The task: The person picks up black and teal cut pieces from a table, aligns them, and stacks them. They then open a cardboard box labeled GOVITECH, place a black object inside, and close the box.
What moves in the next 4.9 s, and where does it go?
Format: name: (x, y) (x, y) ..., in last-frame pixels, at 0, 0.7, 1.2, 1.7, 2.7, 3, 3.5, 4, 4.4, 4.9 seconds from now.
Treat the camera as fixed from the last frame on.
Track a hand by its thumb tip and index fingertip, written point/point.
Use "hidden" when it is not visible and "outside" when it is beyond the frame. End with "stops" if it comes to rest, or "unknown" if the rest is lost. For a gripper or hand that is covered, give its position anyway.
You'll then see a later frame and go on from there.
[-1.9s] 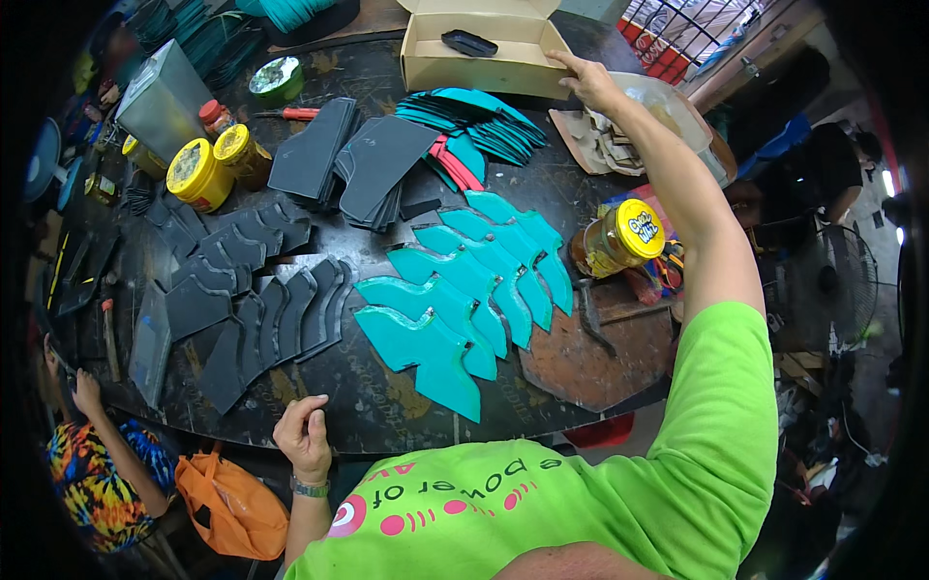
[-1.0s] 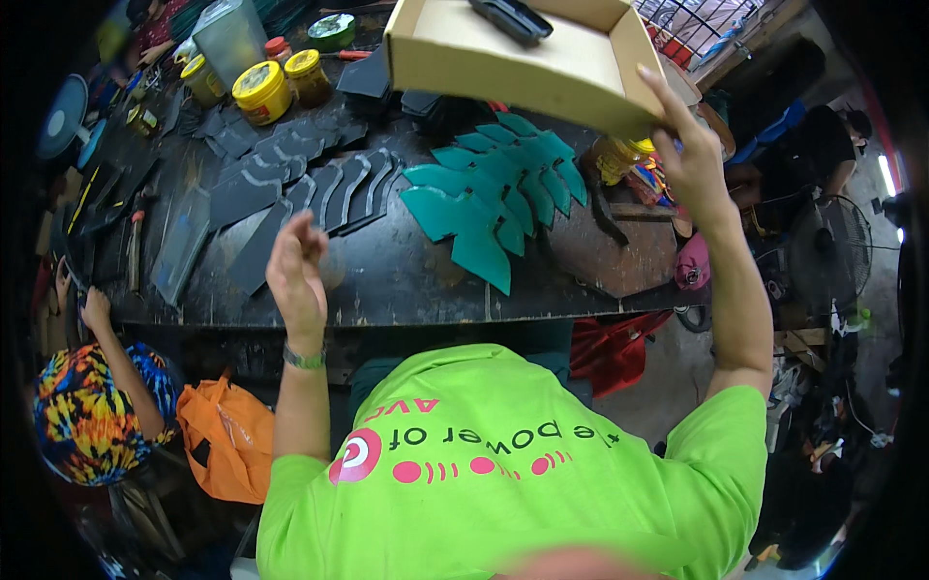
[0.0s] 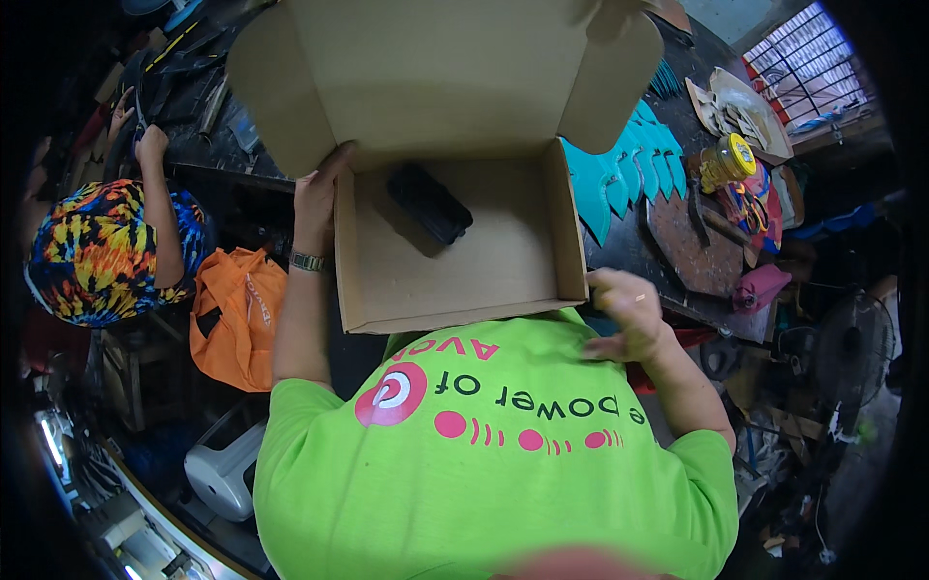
cardboard box with white label: (457, 196) (465, 251) (446, 248) (452, 247) (461, 228) (473, 242) (467, 229) (470, 221) stops
left hand: (347, 155)/(342, 133) (324, 218)/(329, 196) (334, 193)/(333, 179) (331, 197)/(322, 181) (329, 222)/(327, 178) (248, 353)/(276, 204) (316, 283)/(322, 196) (321, 271)/(324, 187) (372, 301)/(330, 195) (388, 294)/(350, 212)
right hand: (581, 342)/(606, 289) (616, 202)/(659, 147) (611, 188)/(641, 137) (612, 176)/(634, 137) (575, 196)/(652, 125) (571, 248)/(624, 145) (643, 322)/(642, 163) (610, 292)/(642, 174) (601, 293)/(630, 200) (588, 298)/(580, 231)

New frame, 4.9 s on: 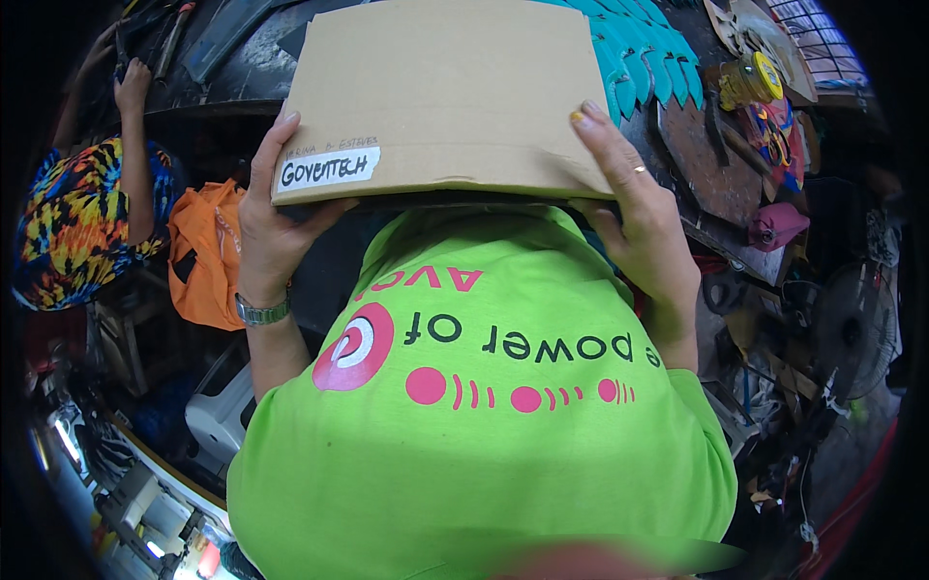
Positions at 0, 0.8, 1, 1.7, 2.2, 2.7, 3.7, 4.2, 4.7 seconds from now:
cardboard box with white label: (443, 104) (446, 105) (449, 105) (438, 143) (477, 71) (553, 11) hidden outside outside
left hand: (350, 204)/(296, 114) (309, 183)/(290, 111) (304, 188)/(296, 128) (321, 194)/(329, 159) (335, 98)/(340, 58) outside (499, 43)/(509, 26) (438, 123)/(455, 106) (433, 134)/(456, 116)
right hand: (589, 205)/(578, 118) (569, 176)/(597, 89) (565, 171)/(613, 88) (546, 207)/(610, 97) (599, 142)/(681, 68) (723, 152)/(830, 101) unknown

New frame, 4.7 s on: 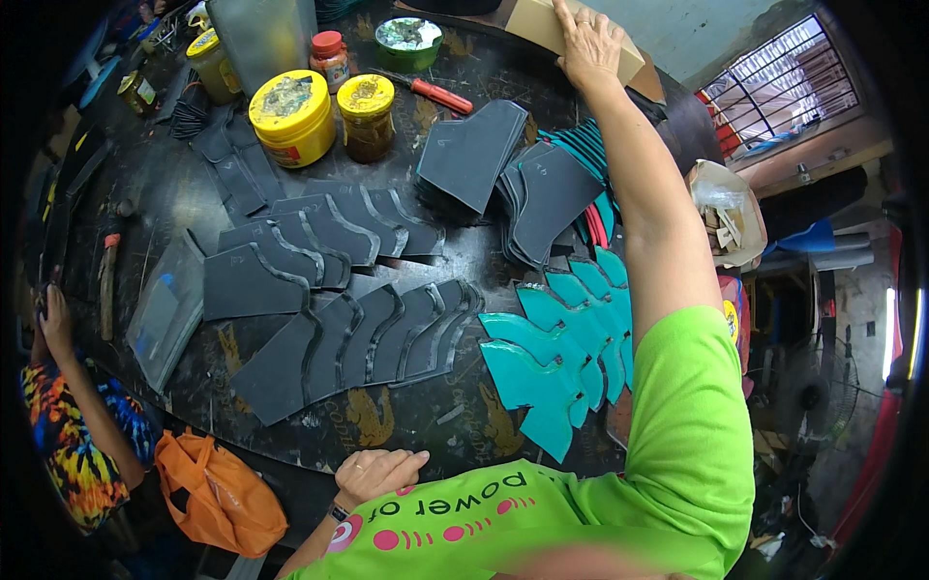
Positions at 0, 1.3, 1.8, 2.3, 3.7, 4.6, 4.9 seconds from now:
brown paper wrapper with cardboard scraps: (723, 217) (723, 217) (723, 217) (723, 217) (719, 228) (704, 208) (704, 210)
left hand: (404, 461)/(423, 453) (408, 439)/(414, 434) (403, 421)/(408, 411) (410, 422)/(413, 414) (404, 424)/(409, 419) (671, 253)/(651, 244) (677, 226)/(652, 215)
right hand: (566, 55)/outside (568, 412)/(619, 367) (678, 378)/(733, 360) (569, 222)/(650, 160) (750, 252)/(780, 223) (716, 244)/(735, 212) (725, 257)/(743, 228)

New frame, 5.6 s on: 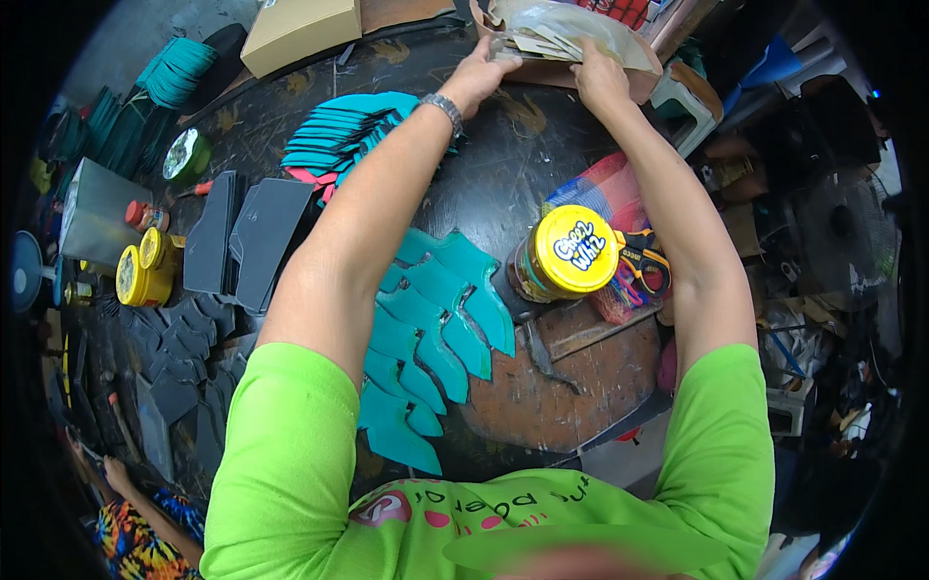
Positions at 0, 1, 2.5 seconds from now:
colorful mesh bag with scissors on it: (617, 239) (617, 239) (549, 98)
left hand: (522, 61)/(488, 34) (288, 442)/(292, 433) (325, 452)/(328, 446)
right hand: (572, 66)/(580, 43) (624, 132)/(611, 62) (542, 113)/(563, 50)

